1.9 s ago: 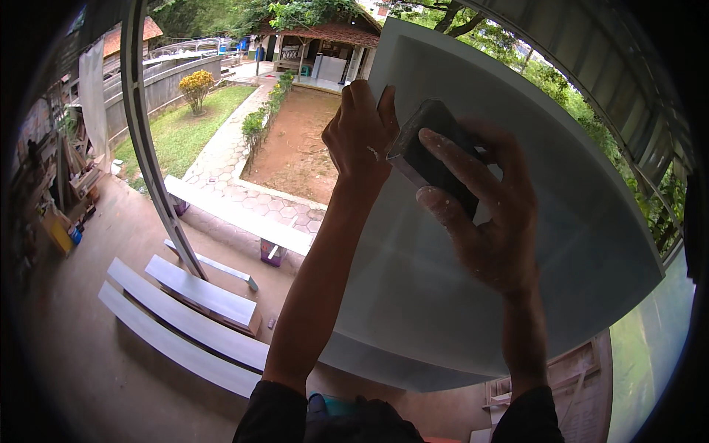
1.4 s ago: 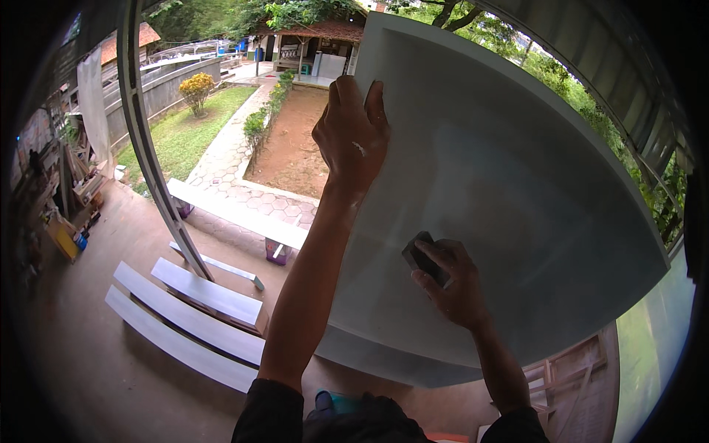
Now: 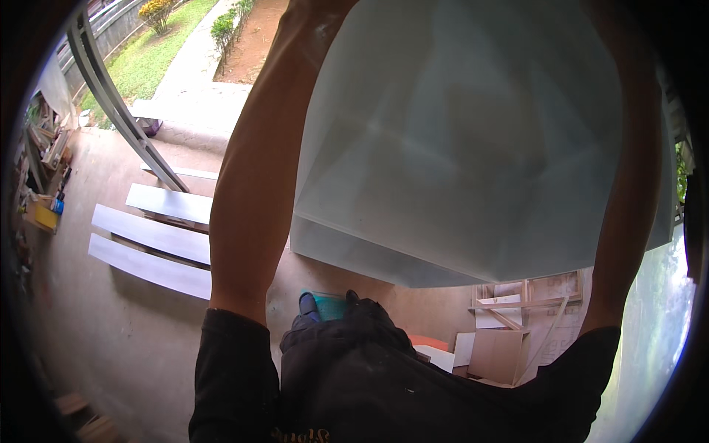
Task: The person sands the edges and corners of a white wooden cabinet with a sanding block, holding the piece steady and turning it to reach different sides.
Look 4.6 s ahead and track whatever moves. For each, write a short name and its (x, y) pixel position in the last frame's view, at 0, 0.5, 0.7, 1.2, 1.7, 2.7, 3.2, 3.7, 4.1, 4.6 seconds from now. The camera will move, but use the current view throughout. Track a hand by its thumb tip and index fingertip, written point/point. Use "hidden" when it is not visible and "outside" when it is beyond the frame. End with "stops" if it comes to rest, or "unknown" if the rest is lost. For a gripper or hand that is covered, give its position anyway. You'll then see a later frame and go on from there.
left hand: outside outside outside outside outside outside outside outside stops

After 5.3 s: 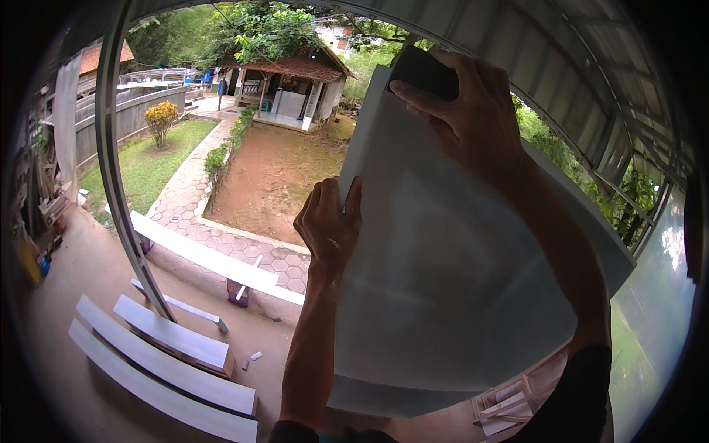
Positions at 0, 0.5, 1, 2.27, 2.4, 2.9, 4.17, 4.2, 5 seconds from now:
dark sanding block: (423, 75) (393, 57) (459, 91) (545, 178) (609, 223) (602, 227) (608, 249) (602, 244) (616, 255)
left hand: (358, 181)/(341, 193) (357, 182)/(342, 193) (349, 183)/(334, 195) (310, 172)/(294, 188) (312, 168)/(292, 185) (294, 163)/(275, 186) (284, 161)/(269, 183) (283, 161)/(268, 183) (281, 162)/(265, 178)
right hand: (428, 111)/(411, 91) (400, 97)/(381, 78) (448, 125)/(437, 106) (544, 205)/(548, 186) (594, 225)/(601, 212) (586, 230)/(593, 220) (593, 245)/(607, 240) (589, 244)/(603, 236) (602, 246)/(618, 236)

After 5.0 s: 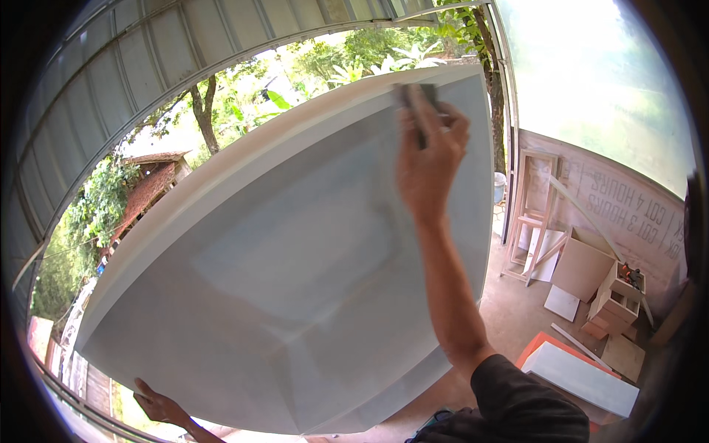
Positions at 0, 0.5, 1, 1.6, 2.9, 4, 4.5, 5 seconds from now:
dark sanding block: (418, 111) (434, 96) (455, 79) (177, 237) (183, 232) (95, 316) (91, 309) (88, 304)
left hand: (135, 379)/(148, 383) (133, 378)/(149, 384) (131, 377)/(136, 379) (133, 378)/(148, 385) (141, 375)/(157, 386) (152, 366)/(163, 380) (158, 364)/(165, 375) (162, 363)/(168, 374)
right hand: (382, 128)/(390, 89) (402, 108)/(408, 77) (440, 87)/(442, 65) (208, 247)/(174, 233) (217, 247)/(180, 262) (120, 317)/(103, 329) (124, 315)/(104, 322) (118, 310)/(95, 320)

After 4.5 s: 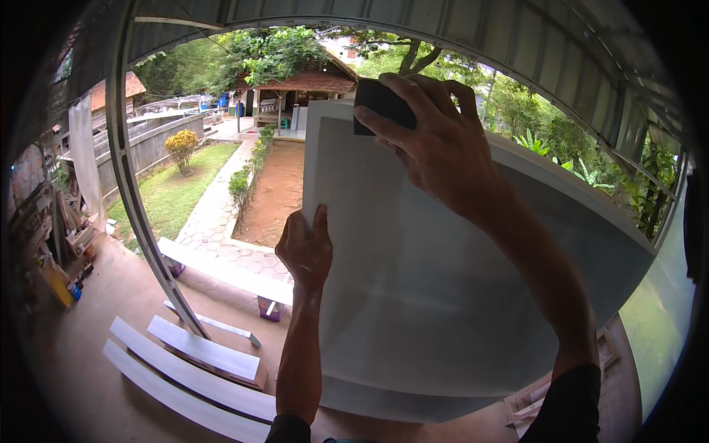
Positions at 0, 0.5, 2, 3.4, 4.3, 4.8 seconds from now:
dark sanding block: (383, 107) (381, 99) (425, 109) (626, 222) (554, 311) (554, 319)
left hand: (322, 209)/(312, 223) (326, 213)/(316, 225) (329, 215)/(318, 220) (324, 203)/(297, 186) (386, 176)/(390, 124) (362, 164)/(348, 111)
right hand: (413, 153)/(390, 132) (407, 142)/(377, 118) (414, 143)/(390, 123) (607, 238)/(613, 219) (551, 324)/(554, 310) (552, 328)/(555, 314)

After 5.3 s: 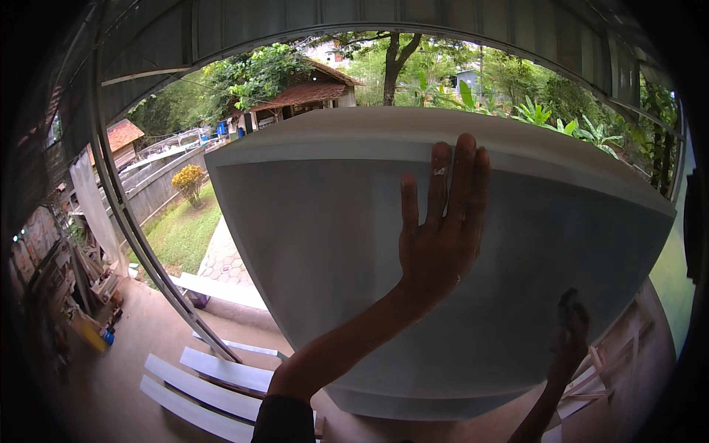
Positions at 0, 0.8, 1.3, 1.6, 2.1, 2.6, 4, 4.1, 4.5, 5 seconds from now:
dark sanding block: (568, 309) (576, 325) (645, 244) (623, 193) (613, 186) (611, 179) (666, 201) (640, 198) (642, 196) (636, 204)
left hand: (467, 200)/(474, 151) (585, 222)/(609, 190) (406, 178)/(409, 131) (330, 162)/(308, 127) (315, 151)/(293, 132) (303, 150)/(281, 129) (314, 172)/(296, 146) (312, 174)/(294, 147) (325, 175)/(304, 146) (328, 173)/(308, 146)
right hand: (561, 322)/(570, 306) (571, 332)/(581, 317) (638, 248)/(654, 237) (604, 192)/(621, 175) (590, 194)/(603, 171) (613, 200)/(614, 177) (660, 199)/(653, 199) (647, 200)/(639, 194) (642, 191)/(633, 189) (649, 206)/(642, 200)

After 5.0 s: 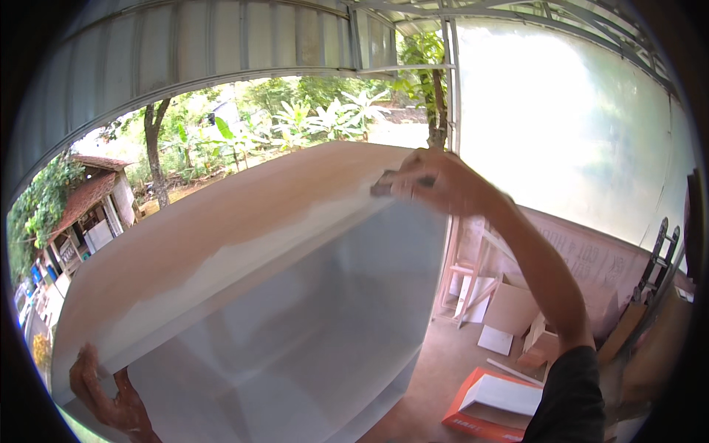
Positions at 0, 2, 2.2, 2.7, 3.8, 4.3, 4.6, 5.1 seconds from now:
dark sanding block: (395, 185) (268, 250) (202, 288) (179, 308) (85, 353) (67, 364) (70, 363) (59, 378)
left hand: (111, 360)/(86, 346) (77, 400)/(76, 405) (78, 399)/(77, 404) (88, 399)/(88, 406) (87, 384)/(81, 391) stops
right hand: (412, 179)/(403, 174) (273, 257)/(260, 246) (229, 287)/(217, 275) (205, 310)/(178, 302) (79, 373)/(76, 354) (65, 379)/(60, 364) (74, 368)/(72, 351) (65, 375)/(60, 366)

